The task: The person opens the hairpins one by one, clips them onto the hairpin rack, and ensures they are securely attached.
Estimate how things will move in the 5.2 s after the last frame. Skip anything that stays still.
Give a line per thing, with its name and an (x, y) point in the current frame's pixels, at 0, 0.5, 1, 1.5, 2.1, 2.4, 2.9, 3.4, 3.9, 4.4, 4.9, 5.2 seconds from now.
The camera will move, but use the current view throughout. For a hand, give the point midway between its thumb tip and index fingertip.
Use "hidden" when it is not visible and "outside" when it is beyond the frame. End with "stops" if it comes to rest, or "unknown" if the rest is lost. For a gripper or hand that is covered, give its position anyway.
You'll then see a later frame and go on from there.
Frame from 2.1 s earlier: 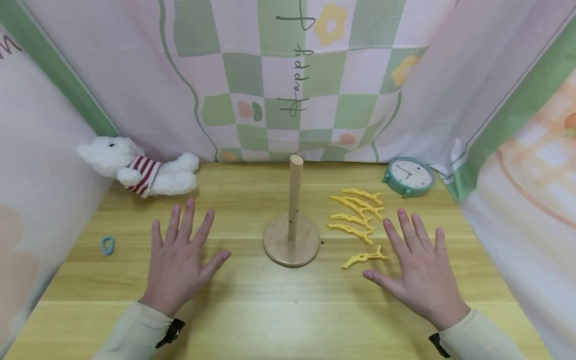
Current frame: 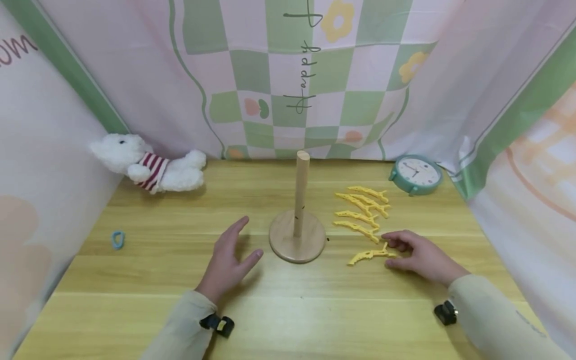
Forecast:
yellow hair clip: (371, 254) (371, 254) (371, 255) (373, 254) (368, 238) (359, 234) (342, 234) (332, 232) (323, 226) (310, 222) (302, 221) (303, 221)
left hand: (267, 233) (287, 233) (294, 234) stops
right hand: (395, 249) (396, 250) (396, 251) (401, 250) (399, 248) (390, 248) (372, 247) (362, 243) (352, 237) (338, 232) (329, 230) (330, 229)

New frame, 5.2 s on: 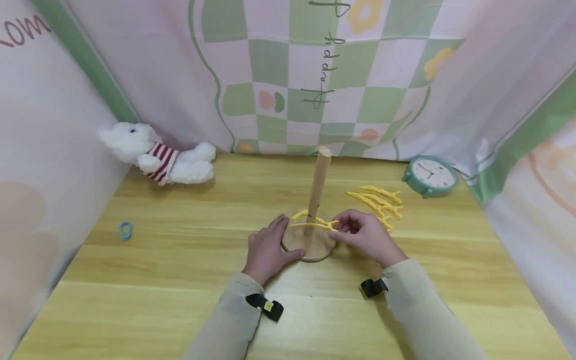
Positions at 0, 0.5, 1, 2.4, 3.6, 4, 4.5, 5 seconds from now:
right hand: (343, 229) (343, 228) (347, 227) (400, 225) (398, 233) (397, 236) (396, 239) (398, 228)

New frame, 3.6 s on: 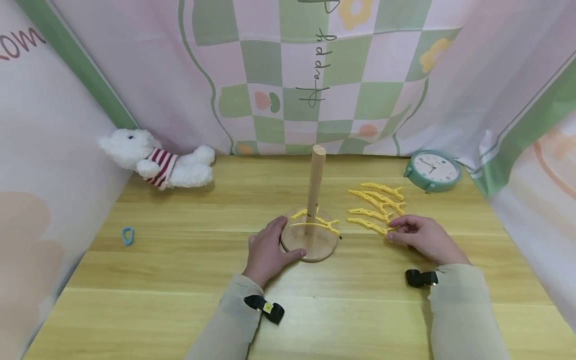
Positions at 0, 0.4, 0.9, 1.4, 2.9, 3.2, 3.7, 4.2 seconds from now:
yellow hair clip: (370, 225) (370, 225) (371, 225) (370, 221) (325, 211) (320, 211) stops
right hand: (400, 230) (399, 233) (398, 236) (399, 225) (356, 220) (350, 222) (346, 224) (342, 232)

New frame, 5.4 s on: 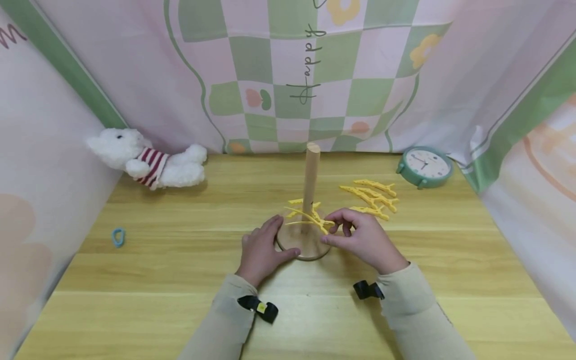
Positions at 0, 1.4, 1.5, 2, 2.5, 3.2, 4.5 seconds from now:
right hand: (335, 231) (338, 223) (338, 222) (340, 220) (346, 223) (377, 210) (394, 214)

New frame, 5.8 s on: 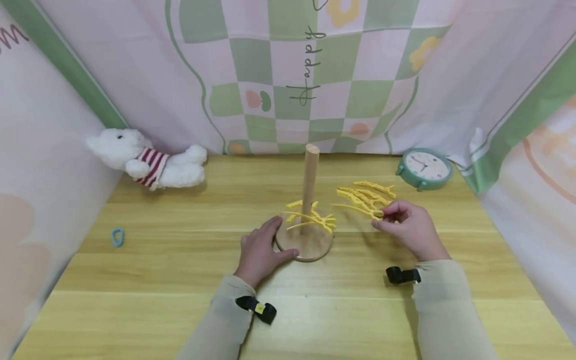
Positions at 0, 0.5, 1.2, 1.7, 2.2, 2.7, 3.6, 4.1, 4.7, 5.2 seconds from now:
yellow hair clip: (357, 204) (348, 205) (331, 210) (325, 212) (319, 211) stops
right hand: (388, 219) (381, 220) (364, 225) (358, 228) (352, 227) (347, 227) (349, 225) (350, 223) (351, 217) (349, 224)

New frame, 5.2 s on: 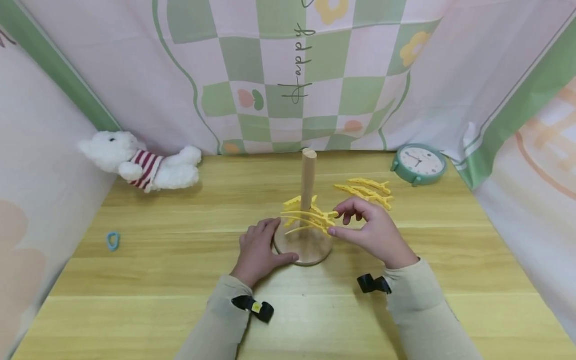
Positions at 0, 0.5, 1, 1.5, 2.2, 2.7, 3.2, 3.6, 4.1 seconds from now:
right hand: (343, 222) (353, 214) (364, 208) (376, 199) (388, 196) (381, 199) stops

